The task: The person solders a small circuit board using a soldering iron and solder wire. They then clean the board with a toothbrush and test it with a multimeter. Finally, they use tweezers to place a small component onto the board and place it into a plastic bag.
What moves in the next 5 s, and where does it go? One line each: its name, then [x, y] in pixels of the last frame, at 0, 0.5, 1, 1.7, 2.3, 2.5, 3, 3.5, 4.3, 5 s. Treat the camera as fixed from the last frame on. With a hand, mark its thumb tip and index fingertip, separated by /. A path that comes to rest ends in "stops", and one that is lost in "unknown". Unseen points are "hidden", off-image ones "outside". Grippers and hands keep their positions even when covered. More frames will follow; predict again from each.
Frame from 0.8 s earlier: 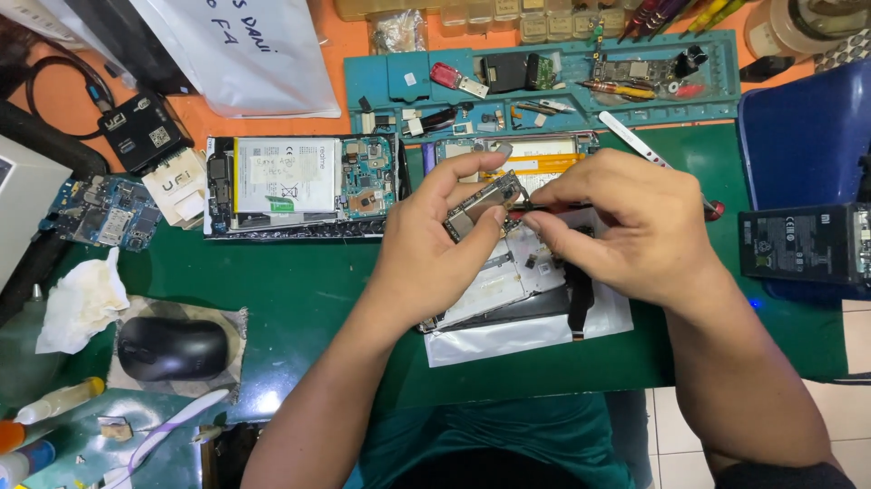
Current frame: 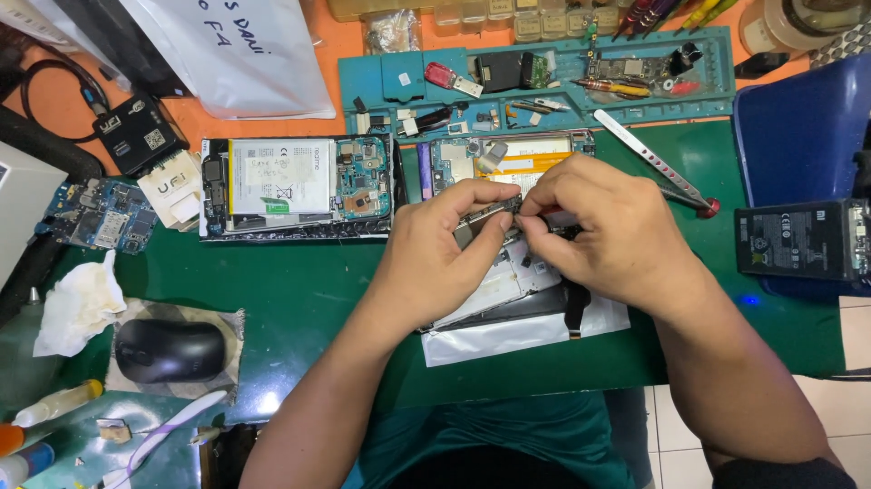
small circuit board: [485, 219] [485, 220] [463, 196] [456, 206] [440, 317] [452, 328] [462, 357] [466, 359] [366, 308] [366, 308]
silver phone frame with flex cable: [493, 281] [493, 281] [493, 281] [493, 281] [474, 293] [474, 291] [483, 300] [484, 303] [490, 310] [439, 330]
left hand: [505, 220]/[514, 193] [503, 216]/[517, 191] [482, 191]/[488, 160] [504, 250]/[469, 154] [455, 325]/[431, 287] [461, 342]/[429, 305] [477, 371]/[437, 339] [474, 382]/[436, 347] [405, 336]/[327, 292] [445, 377]/[416, 294]
right hand: [525, 213]/[535, 214] [527, 213]/[518, 207] [549, 212]/[554, 231] [596, 199]/[585, 203] [535, 256]/[534, 236] [531, 246]/[533, 234] [521, 243]/[528, 233] [536, 263]/[542, 253] [552, 314]/[578, 294] [592, 317]/[615, 309]

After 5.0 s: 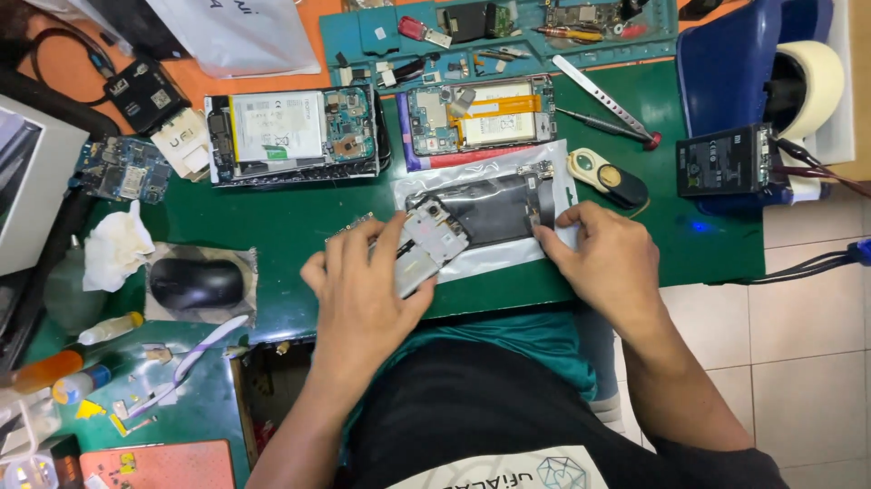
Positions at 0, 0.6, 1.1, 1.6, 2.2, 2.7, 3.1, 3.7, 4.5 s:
silver phone frame with flex cable: [421, 249] [300, 295] [338, 253] [325, 251] stops
clear and white plastic bag: [487, 211] [487, 211] [487, 211] [473, 229] [493, 243] [492, 223] [497, 222] [475, 218] [470, 221]
black phone back housing: [486, 211] [486, 211] [486, 211] [486, 211] [486, 211] [486, 211] [486, 211] [539, 225] [550, 226]
left hand: [427, 286]/[399, 217] [318, 331]/[267, 313] [342, 291]/[326, 257] [535, 291]/[561, 184] [588, 280]/[542, 259] [560, 231]/[533, 236] [568, 240]/[544, 251] [554, 272]/[576, 165] [566, 265]/[560, 173]
right hand: [546, 234]/[564, 227] [387, 268]/[393, 264] [578, 236]/[592, 221] [566, 257]/[570, 247] [580, 245]/[580, 247] [581, 223]/[588, 235] [576, 239]/[570, 227] [600, 222]/[601, 222] [674, 179]/[596, 168]

